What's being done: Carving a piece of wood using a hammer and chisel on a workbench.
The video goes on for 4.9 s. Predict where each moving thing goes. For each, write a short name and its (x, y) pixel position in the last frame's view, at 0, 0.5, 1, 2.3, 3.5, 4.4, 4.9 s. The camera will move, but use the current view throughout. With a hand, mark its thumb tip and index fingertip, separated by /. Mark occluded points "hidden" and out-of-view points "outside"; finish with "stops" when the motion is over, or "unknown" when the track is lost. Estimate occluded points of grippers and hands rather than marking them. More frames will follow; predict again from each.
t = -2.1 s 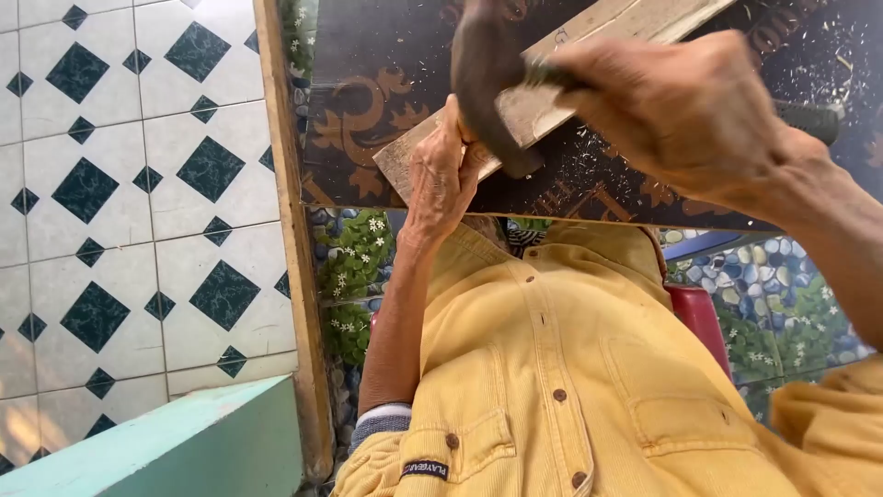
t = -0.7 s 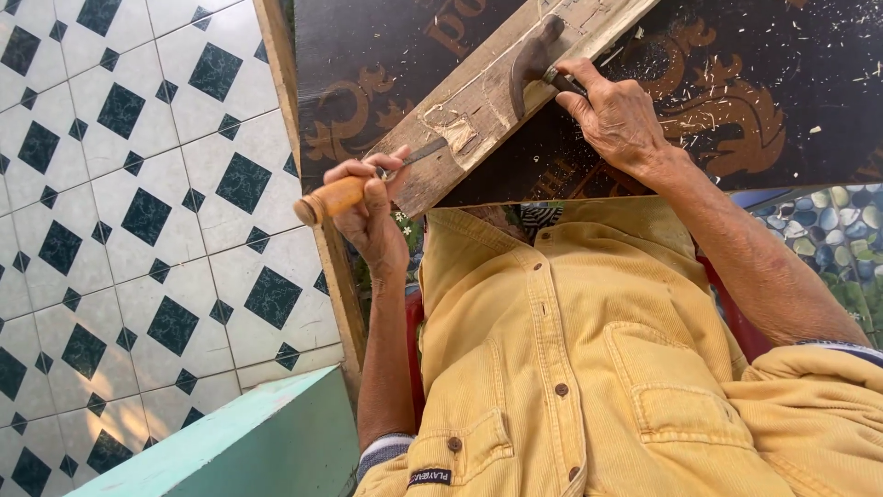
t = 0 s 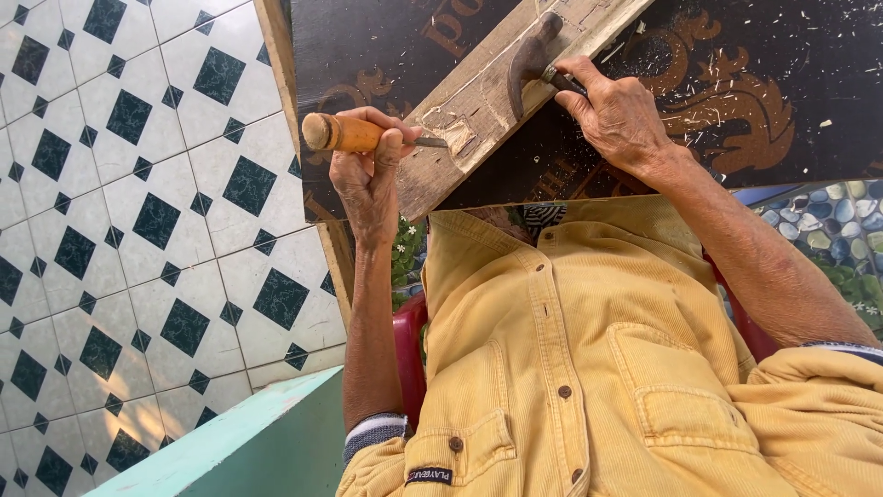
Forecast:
claw hammer: (577, 86) (575, 86) (664, 21) (556, 33) (570, 67) outside outside
wooden-handled chisel: (379, 137) (399, 102) (411, 94) (411, 114) (356, 145) (422, 79) (427, 88)
left hand: (394, 132)/(390, 123) (426, 96)/(412, 87) (443, 99)/(415, 76) (442, 122)/(428, 108) (368, 141)/(367, 131) (454, 90)/(425, 64) (448, 101)/(421, 73)
right hand: (558, 97)/(558, 67) (558, 97)/(558, 67) outside (541, 49)/(565, 53) (553, 75)/(571, 66) outside outside

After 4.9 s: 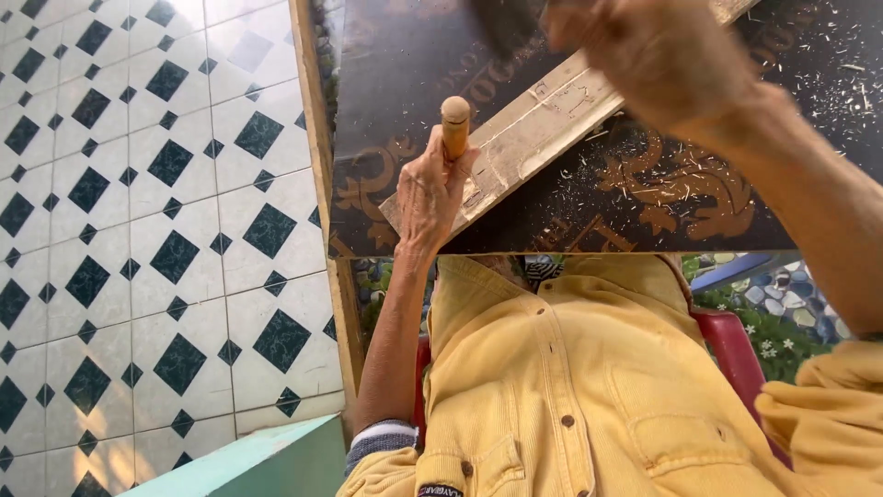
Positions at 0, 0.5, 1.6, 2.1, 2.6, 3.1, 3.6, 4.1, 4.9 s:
claw hammer: (531, 21) hidden (697, 204) (699, 201) (714, 199) (727, 200) stops
wooden-handled chisel: (455, 138) (451, 134) (395, 225) (415, 221) (472, 225) (385, 196) (386, 214) (298, 260) (534, 197)
carved wooden plank: (573, 99) (573, 99) (573, 99) (573, 99) (573, 99) (573, 99) (525, 141) (533, 144) (549, 140)
left hand: (471, 148)/(451, 127) (473, 155)/(448, 155) (401, 225)/(400, 216) (438, 223)/(435, 206) (470, 212)/(467, 200) (404, 191)/(390, 186) (409, 202)/(396, 202) (312, 248)/(299, 255) (429, 296)/(419, 265)

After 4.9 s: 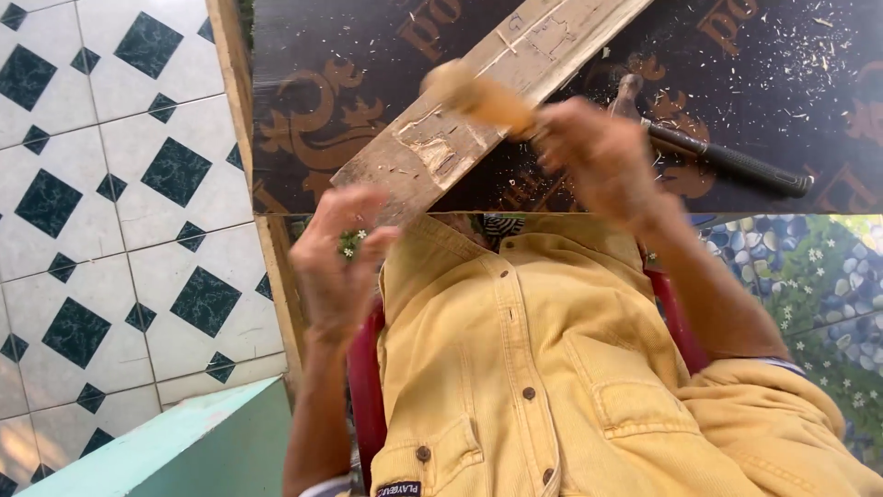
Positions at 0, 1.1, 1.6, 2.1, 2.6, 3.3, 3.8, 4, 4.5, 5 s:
wooden-handled chisel: (521, 121) (643, 74) stops
carved wooden plank: (535, 52) (535, 52) (535, 52) (535, 52) (535, 52) (535, 52) (535, 52) (535, 52) (515, 60) (525, 21)
dark printed plywood sheet: (607, 69) (607, 69) (579, 84) (577, 92) (585, 99) (577, 72) (571, 114) (560, 92) stops
left hand: (396, 234)/(381, 198) (379, 234)/(365, 226) (335, 259)/(330, 243) (279, 242)/(285, 217) (232, 208)/(261, 168) (250, 189)/(266, 188) (260, 186)/(242, 169) (411, 248)/(327, 155) (400, 212)/(355, 141) (366, 40)/(348, 3)
right hand: (563, 124)/(537, 134) (767, 249)/(756, 250) (704, 206)/(759, 191) (719, 200)/(743, 193) outside (870, 200)/(855, 210) unknown

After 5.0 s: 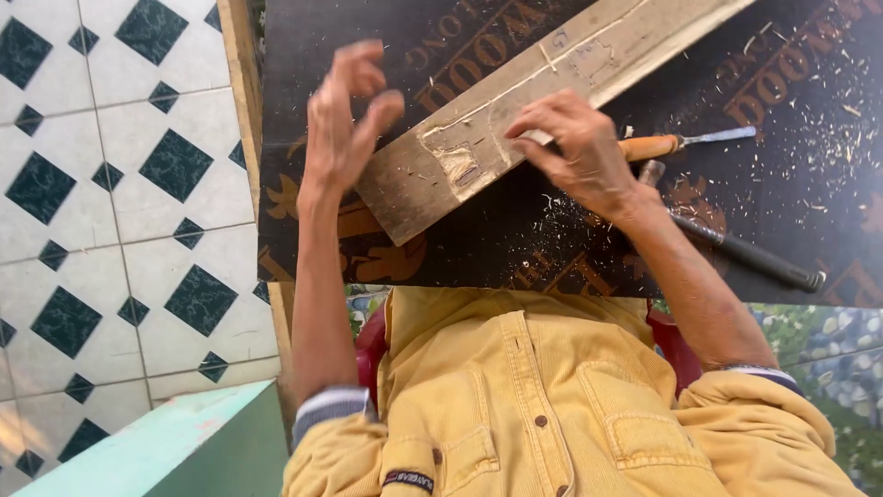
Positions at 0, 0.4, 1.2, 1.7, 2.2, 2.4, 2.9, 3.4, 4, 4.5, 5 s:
wooden-handled chisel: (679, 142) (679, 142) (679, 142) (679, 142) (679, 142) (679, 142) (672, 143) (633, 138) (577, 131) (571, 114) (579, 139)
carved wooden plank: (566, 80) (566, 80) (558, 70) (554, 78) (552, 83) (554, 80) (557, 76) (555, 76) (549, 79) stops
left hand: (397, 100)/(379, 53) (423, 57)/(424, 59) (450, 121)/(457, 102) (455, 124)/(457, 103) stops
right hand: (521, 142)/(517, 130) (471, 153)/(472, 142) (476, 147)/(476, 145) (467, 170)/(460, 161) (471, 156)/(470, 160) (485, 157)/(484, 151) (629, 161)/(625, 136) unknown

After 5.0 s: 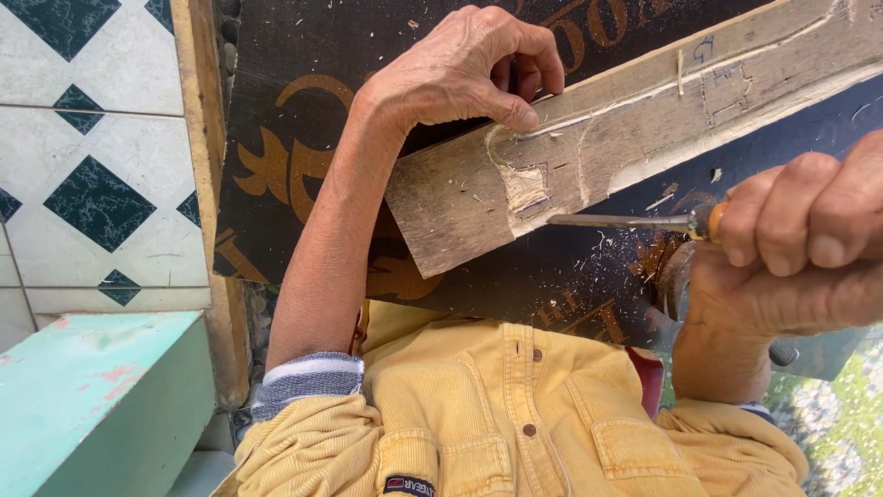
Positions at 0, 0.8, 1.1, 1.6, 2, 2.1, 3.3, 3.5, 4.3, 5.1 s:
wooden-handled chisel: (701, 222) (616, 247) (606, 297) (677, 209) (621, 293) (598, 299) (625, 189) (617, 131) stops
left hand: (536, 122)/(552, 98) (527, 121)/(550, 98) (529, 120)/(549, 99) (532, 117)/(550, 96) (537, 109)/(552, 90) (534, 105)/(551, 88) (538, 64)/(543, 67) (546, 96)/(545, 83) (529, 110)/(542, 86) (532, 107)/(541, 89)
right hand: outside/(840, 251) (778, 331)/(736, 325) (701, 435)/(684, 386) (804, 191)/(760, 200) (695, 350)/(680, 325) (654, 364)/(645, 334) (558, 224)/(567, 206) (531, 186)/(532, 166) (506, 186)/(528, 181) (503, 187)/(514, 180)

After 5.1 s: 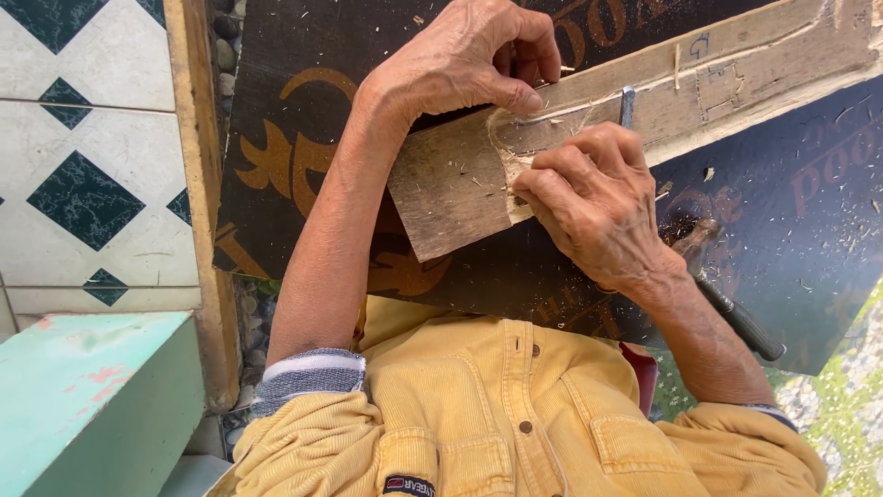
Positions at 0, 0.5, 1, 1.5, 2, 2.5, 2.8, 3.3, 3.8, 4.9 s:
claw hammer: (717, 300) (717, 300) (717, 300) (717, 300) (717, 300) (761, 321) (786, 337) (782, 338) (765, 326) (774, 333)
wooden-handled chisel: (626, 113) (626, 113) (626, 113) (626, 113) (626, 113) (653, 214) (688, 267) (688, 316) (576, 166) (752, 302)
carved wooden plank: (673, 97) (667, 90) (669, 95) (676, 95) (684, 105) (697, 148) stops
left hand: (539, 104)/(549, 86) (542, 98)/(549, 82) (543, 98)/(548, 82) (543, 103)/(549, 86) (551, 99)/(554, 85) (587, 236)/(650, 243) (629, 242)/(681, 242) (648, 244)/(613, 194) (570, 124)/outside (737, 212)/(678, 185)
right hand: (513, 182)/(523, 175) (586, 126)/(619, 121) (523, 166)/(543, 167) (536, 161)/(546, 152) (659, 234)/(646, 234) (721, 303)/(755, 284) (732, 302)/(756, 282) (720, 289)/(748, 274) (709, 283)/(741, 270) (713, 285)/(745, 276)

